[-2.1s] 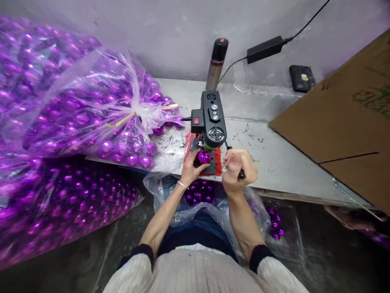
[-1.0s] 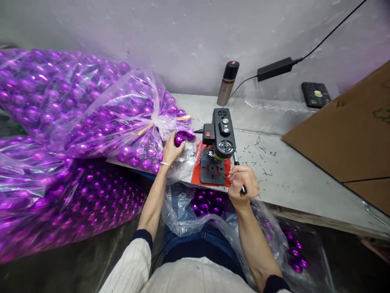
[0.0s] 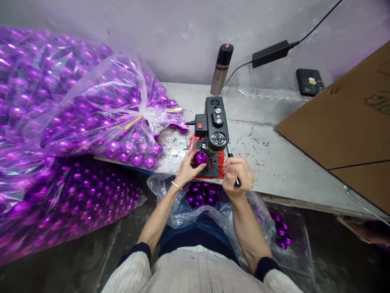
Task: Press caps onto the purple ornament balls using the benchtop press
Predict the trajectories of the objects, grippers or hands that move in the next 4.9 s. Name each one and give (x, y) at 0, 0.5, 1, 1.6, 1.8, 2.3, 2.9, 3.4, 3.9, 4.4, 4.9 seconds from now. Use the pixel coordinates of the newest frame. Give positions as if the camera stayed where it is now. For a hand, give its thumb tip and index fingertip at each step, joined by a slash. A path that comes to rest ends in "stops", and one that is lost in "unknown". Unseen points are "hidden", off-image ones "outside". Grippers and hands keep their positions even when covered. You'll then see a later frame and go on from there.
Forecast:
black press lever handle: (237, 181) (244, 177) (242, 178) (241, 180) (239, 182) (232, 185) (231, 185) (244, 177) (237, 183) stops
shiny purple ornament ball: (183, 129) (183, 129) (183, 129) (183, 129) (183, 129) (183, 129) (183, 129) (183, 129) (183, 129) (185, 126) (189, 155)
left hand: (205, 165)/(200, 151) (208, 162)/(204, 149) (203, 158)/(199, 149) (211, 166)/(206, 152) (211, 166)/(206, 152) (211, 167)/(206, 153) (211, 167)/(206, 152) (210, 170)/(203, 154) (202, 174)/(200, 164) (189, 130)/(184, 124) (189, 155)/(188, 145)
right hand: (228, 167)/(222, 173) (233, 160)/(226, 168) (231, 162)/(225, 168) (230, 163)/(224, 170) (230, 167)/(224, 173) (225, 177)/(219, 177) (225, 177)/(218, 179) (235, 160)/(228, 171) (230, 168)/(223, 175) stops

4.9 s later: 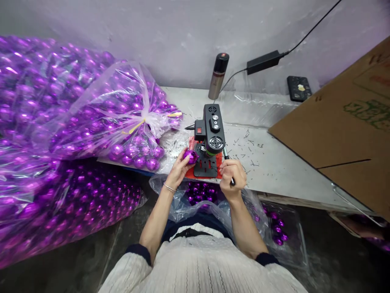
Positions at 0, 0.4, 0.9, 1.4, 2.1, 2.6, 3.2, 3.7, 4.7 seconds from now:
black press lever handle: (232, 181) (232, 182) (233, 183) (229, 185) (223, 183) (238, 179) (233, 182) (233, 182) (239, 176)
shiny purple ornament ball: (190, 157) (203, 159) (207, 160) (207, 160) (207, 160) (209, 179) hidden hidden hidden
shiny purple ornament ball: hidden hidden hidden hidden hidden hidden hidden (178, 136) (200, 159)
left hand: (189, 157)/(189, 148) (207, 165)/(201, 153) (212, 167)/(204, 154) (213, 168)/(205, 154) (212, 167)/(205, 154) (212, 186)/(208, 169) (178, 136)/(173, 129) (181, 135)/(177, 132) (202, 159)/(197, 154)
right hand: (225, 168)/(220, 176) (225, 169)/(220, 176) (226, 170)/(220, 175) (223, 175)/(218, 178) (221, 177)/(216, 179) (229, 164)/(223, 173) (226, 169)/(221, 177) (225, 169)/(220, 175) (231, 161)/(223, 169)

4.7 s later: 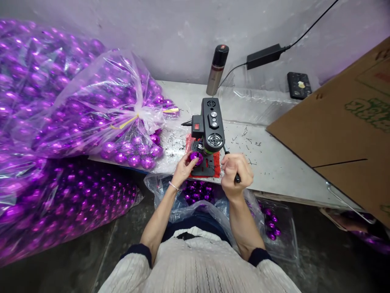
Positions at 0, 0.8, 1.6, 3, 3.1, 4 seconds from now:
black press lever handle: (237, 177) (235, 180) (227, 185) (232, 182) stops
shiny purple ornament ball: (196, 158) (204, 160) (205, 159) hidden hidden hidden
left hand: (198, 158)/(194, 152) (208, 164)/(201, 152) (209, 164)/(201, 153) (177, 154)/(176, 144) (161, 140)/(159, 133) (192, 157)/(187, 150)
right hand: (229, 161)/(221, 170) (226, 165)/(221, 173) (222, 176)/(215, 177) (225, 168)/(219, 176) stops

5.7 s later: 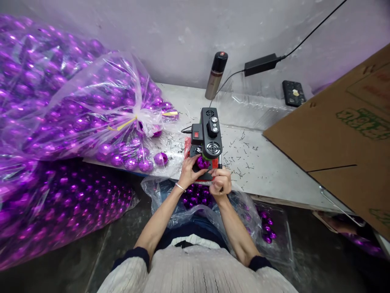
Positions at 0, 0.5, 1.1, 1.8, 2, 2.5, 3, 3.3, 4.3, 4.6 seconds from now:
black press lever handle: (221, 188) (237, 184) (230, 188) (231, 188) (231, 189) (231, 189) (225, 190) (219, 189) (229, 189) (229, 189)
shiny purple ornament ball: (161, 160) (161, 160) (158, 157) (190, 161) (196, 161) (203, 163) (203, 163) (203, 163) hidden hidden
left hand: (208, 170)/(201, 156) (205, 178)/(200, 162) (163, 163)/(165, 152) (190, 162)/(188, 155) (200, 165)/(193, 154) (208, 170)/(201, 155) (209, 171)/(201, 156) (208, 170)/(201, 156) (164, 135)/(156, 126) (172, 136)/(162, 129)
right hand: (219, 182)/(212, 183) (229, 168)/(222, 177) (224, 173)/(218, 181) (223, 174)/(218, 180) (223, 174)/(218, 180) (223, 176)/(217, 180) (221, 181)/(214, 182) (217, 182)/(211, 183) (224, 175)/(217, 182) (224, 175)/(217, 181)

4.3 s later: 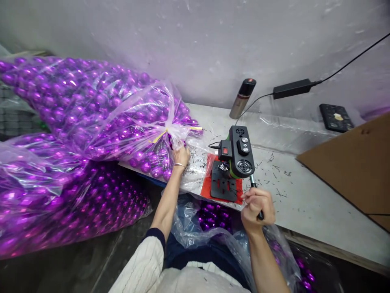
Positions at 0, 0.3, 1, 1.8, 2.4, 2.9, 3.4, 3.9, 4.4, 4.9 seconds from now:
black press lever handle: (260, 214) (259, 214) (276, 207) (271, 210) (254, 215) (245, 211) (265, 215) (262, 215) (261, 215) (270, 211)
shiny purple ornament ball: (188, 148) (188, 149) (209, 172) (227, 179) (229, 179) (229, 181) (227, 195) hidden hidden hidden
left hand: (188, 147)/(182, 138) (196, 149)/(187, 142) (207, 167)/(205, 165) (231, 188)/(223, 171) (231, 189)/(223, 173) (231, 189)/(223, 173) (225, 203)/(223, 186) (192, 159)/(188, 149) unknown
right hand: (254, 197)/(245, 203) (253, 197)/(244, 203) (265, 187)/(253, 197) (260, 190)/(252, 198) (249, 203)/(240, 203) (243, 205)/(236, 204) (256, 196)/(249, 203) (254, 197)/(246, 203) (254, 197)/(245, 203) (261, 191)/(251, 201)

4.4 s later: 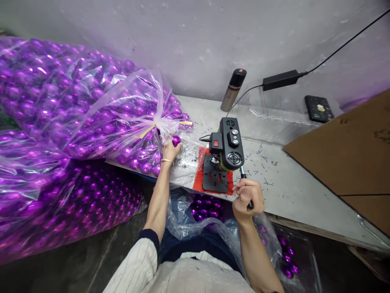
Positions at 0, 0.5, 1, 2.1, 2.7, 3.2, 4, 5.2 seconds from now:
black press lever handle: (250, 204) (258, 200) (255, 202) (262, 197) (261, 198) (259, 201) (244, 205) (256, 199)
shiny purple ornament ball: hidden (205, 159) (201, 159) (200, 161) (213, 169) (216, 173) (217, 175) (214, 178)
right hand: (243, 188)/(235, 194) (250, 182)/(240, 192) (246, 185)/(239, 193) (254, 178)/(245, 190) (250, 179)/(244, 191) (249, 181)/(242, 192) (239, 194)/(231, 195) (251, 182)/(239, 190)

